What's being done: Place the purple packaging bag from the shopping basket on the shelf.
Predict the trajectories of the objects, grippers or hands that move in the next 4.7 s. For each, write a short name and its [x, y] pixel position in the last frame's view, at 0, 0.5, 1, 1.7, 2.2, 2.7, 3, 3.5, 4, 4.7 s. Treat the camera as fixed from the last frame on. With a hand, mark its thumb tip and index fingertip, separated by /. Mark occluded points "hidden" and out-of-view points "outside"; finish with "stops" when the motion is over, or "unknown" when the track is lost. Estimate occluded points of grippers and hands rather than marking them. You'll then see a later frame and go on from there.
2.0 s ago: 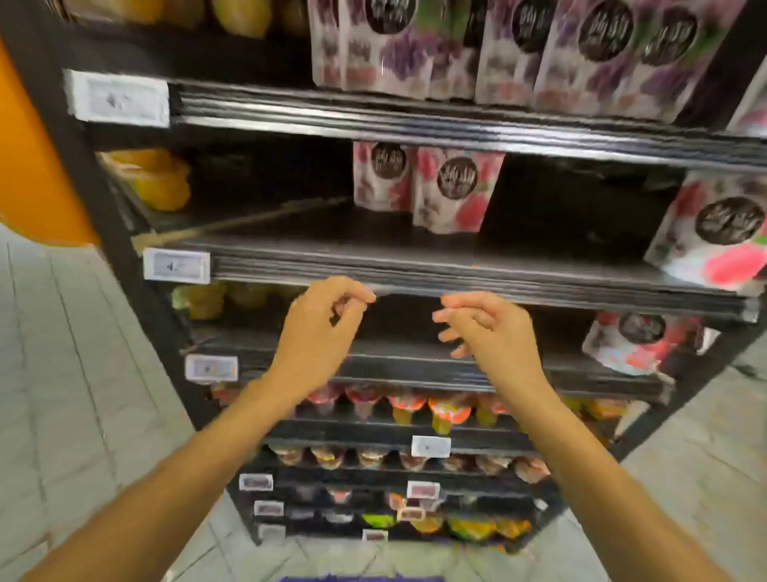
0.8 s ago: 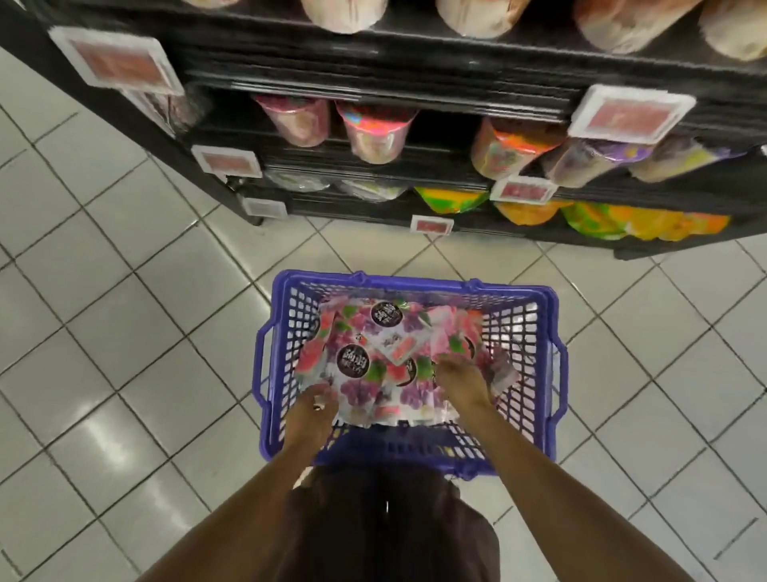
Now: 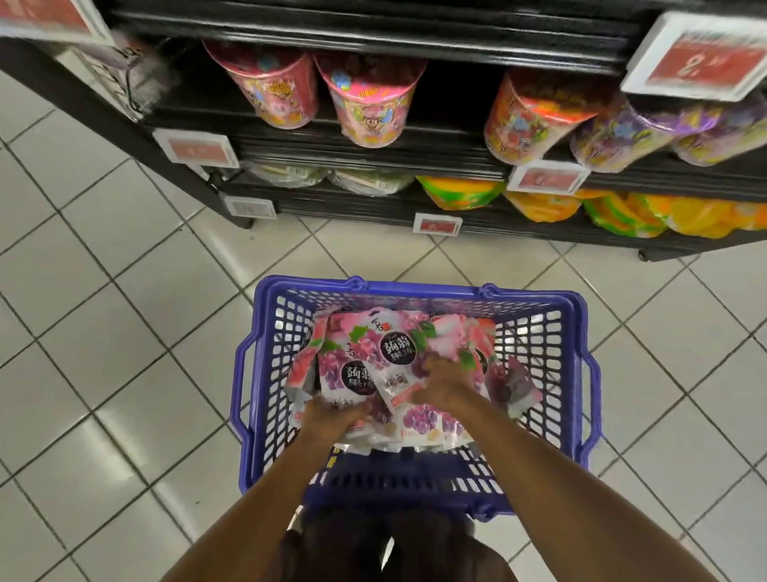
purple grape jelly pouch: [395, 356] [422, 394] hidden hidden hidden hidden hidden hidden hidden hidden
left hand: [379, 409]/[351, 400] [373, 426]/[356, 396] unknown
right hand: [405, 399]/[416, 376] [416, 445]/[441, 381] unknown

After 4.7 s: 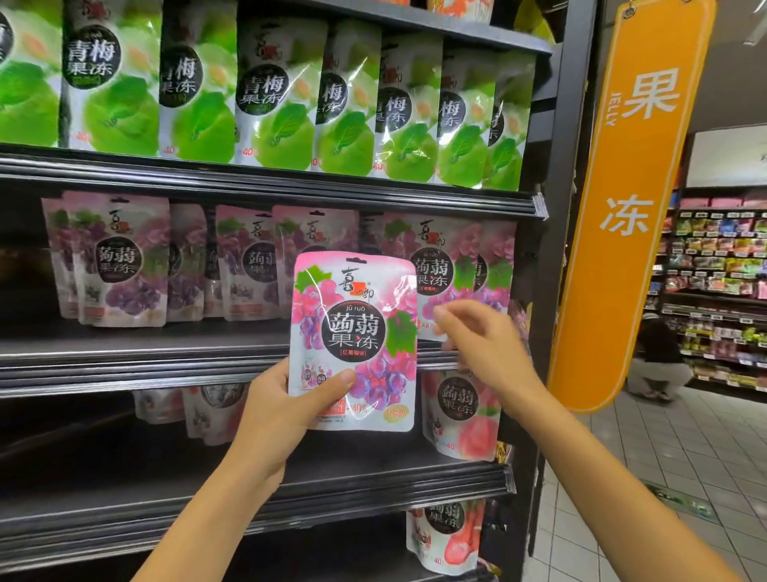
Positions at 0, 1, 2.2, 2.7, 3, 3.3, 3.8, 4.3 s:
purple grape jelly pouch: [354, 341] [382, 275] stops
left hand: [352, 379]/[344, 358] [383, 350]/[382, 314] [326, 471]/[344, 468] outside outside outside outside outside
right hand: [433, 309]/[431, 313] [424, 298]/[427, 286] [386, 424]/[381, 421] outside outside outside outside outside

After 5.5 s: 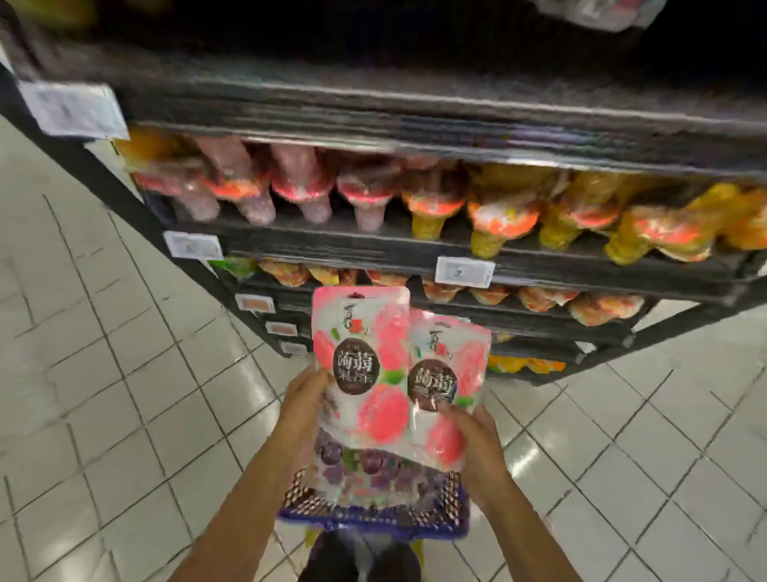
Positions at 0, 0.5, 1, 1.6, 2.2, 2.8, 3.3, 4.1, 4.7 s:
pink peach jelly pouch: [361, 366] [308, 175] outside outside outside outside outside outside hidden
pink peach jelly pouch: [441, 388] [592, 214] hidden hidden hidden hidden hidden hidden hidden
left hand: [332, 381]/[341, 379] [307, 227]/[289, 161] unknown
right hand: [433, 410]/[433, 399] [551, 311]/[557, 229] unknown

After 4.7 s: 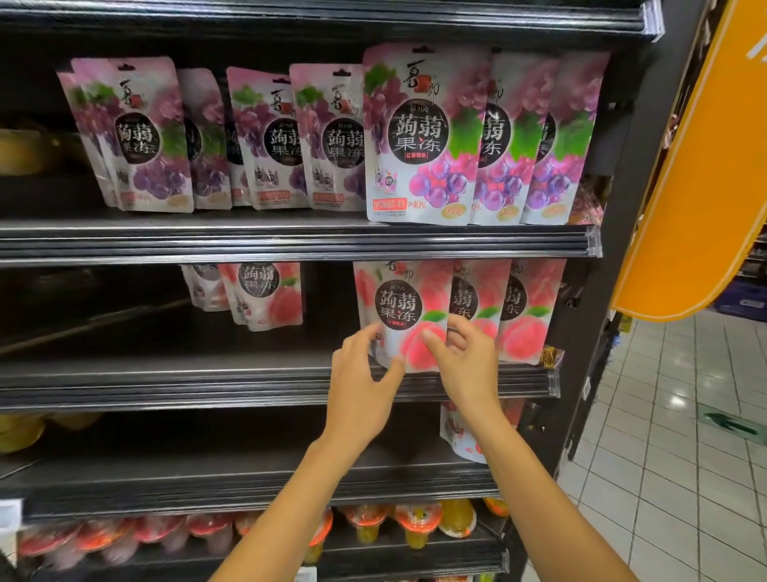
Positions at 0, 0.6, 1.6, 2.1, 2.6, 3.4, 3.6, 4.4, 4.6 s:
purple grape jelly pouch: hidden hidden hidden outside outside outside outside [236, 423] [273, 340]
purple grape jelly pouch: hidden hidden hidden outside outside outside outside [109, 378] [150, 315]
left hand: [400, 357]/[384, 322] [395, 371]/[394, 330] outside outside outside outside outside [24, 418]/[63, 391] [77, 346]/[115, 319]
right hand: [426, 330]/[422, 330] [442, 359]/[455, 335] outside outside outside outside outside [218, 468]/[278, 425] [275, 377]/[315, 354]

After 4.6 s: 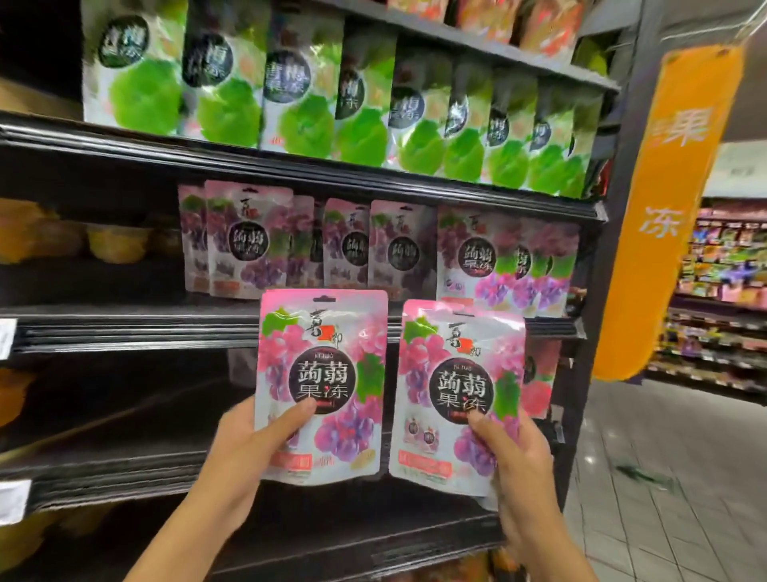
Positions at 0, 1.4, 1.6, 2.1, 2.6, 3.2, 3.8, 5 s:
purple grape jelly pouch: [458, 397] [440, 262] [439, 262] [437, 259] [457, 249] stops
purple grape jelly pouch: [320, 386] [362, 343] [366, 346] [369, 339] [401, 289] [393, 258] [398, 257] hidden
left hand: [321, 409]/[313, 390] [372, 354]/[364, 350] [377, 357]/[368, 353] [380, 350]/[368, 343] [384, 296]/[361, 289] [403, 320]/[402, 290] [407, 323]/[403, 294] outside
right hand: [469, 422]/[469, 407] [447, 290]/[471, 269] [451, 291]/[478, 272] [452, 292]/[479, 277] [426, 292]/[424, 312] [418, 267]/[429, 262] [428, 287]/[431, 262] outside

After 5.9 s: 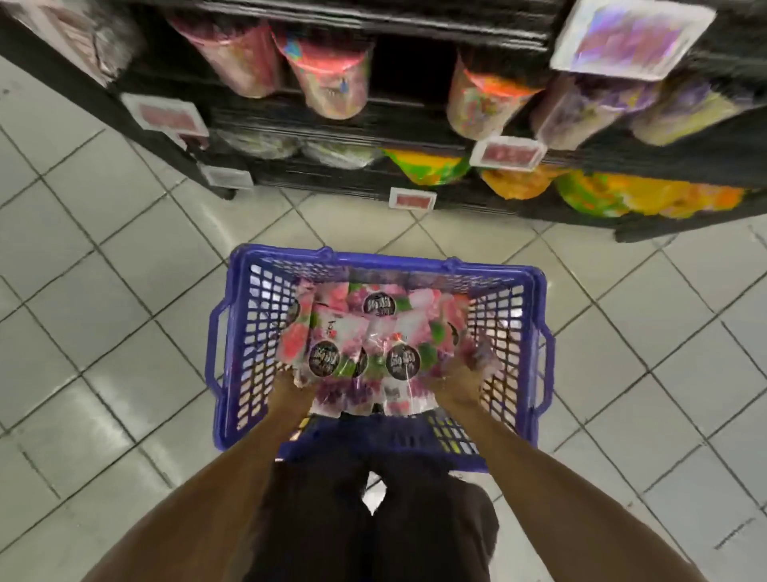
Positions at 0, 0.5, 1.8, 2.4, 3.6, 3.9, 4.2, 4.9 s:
purple grape jelly pouch: [328, 360] [348, 370] hidden hidden hidden hidden hidden hidden
left hand: [318, 382]/[299, 385] [346, 390]/[321, 393] unknown
right hand: [423, 382]/[433, 380] [405, 388]/[407, 395] unknown

